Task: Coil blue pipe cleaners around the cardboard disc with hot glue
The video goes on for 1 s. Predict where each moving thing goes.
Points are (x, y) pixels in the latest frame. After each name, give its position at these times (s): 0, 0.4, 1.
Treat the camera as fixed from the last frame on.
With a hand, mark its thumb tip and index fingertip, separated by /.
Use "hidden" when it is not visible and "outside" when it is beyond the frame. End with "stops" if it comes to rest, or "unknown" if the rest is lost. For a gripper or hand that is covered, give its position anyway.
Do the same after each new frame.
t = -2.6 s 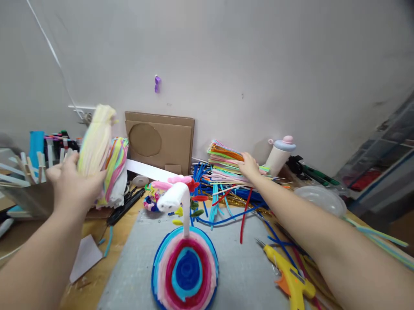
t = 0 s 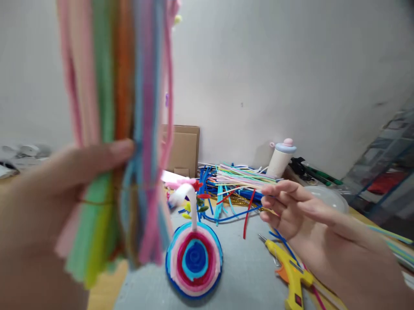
multicolored pipe cleaner bundle: (118, 129) (127, 146) (131, 155)
right hand: (293, 199)/(282, 184) (272, 203)/(268, 199) (252, 203)/(252, 201)

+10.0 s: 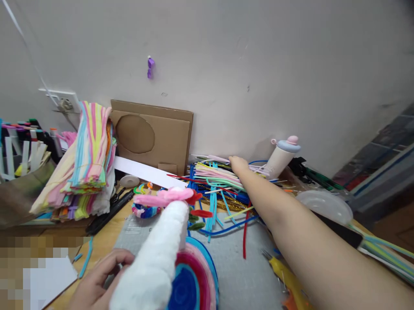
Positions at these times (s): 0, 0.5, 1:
bunch of pale pink and lavender pipe cleaners: (228, 161) (249, 152) (271, 118)
right hand: (228, 165)/(230, 161) (240, 152)/(242, 148) (254, 129)/(256, 127)

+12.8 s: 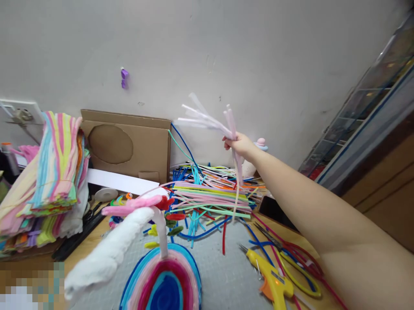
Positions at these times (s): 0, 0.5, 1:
bunch of pale pink and lavender pipe cleaners: (223, 130) (266, 109) (288, 110)
right hand: (225, 140)/(222, 140) (238, 116)/(232, 125) (243, 127)/(240, 134)

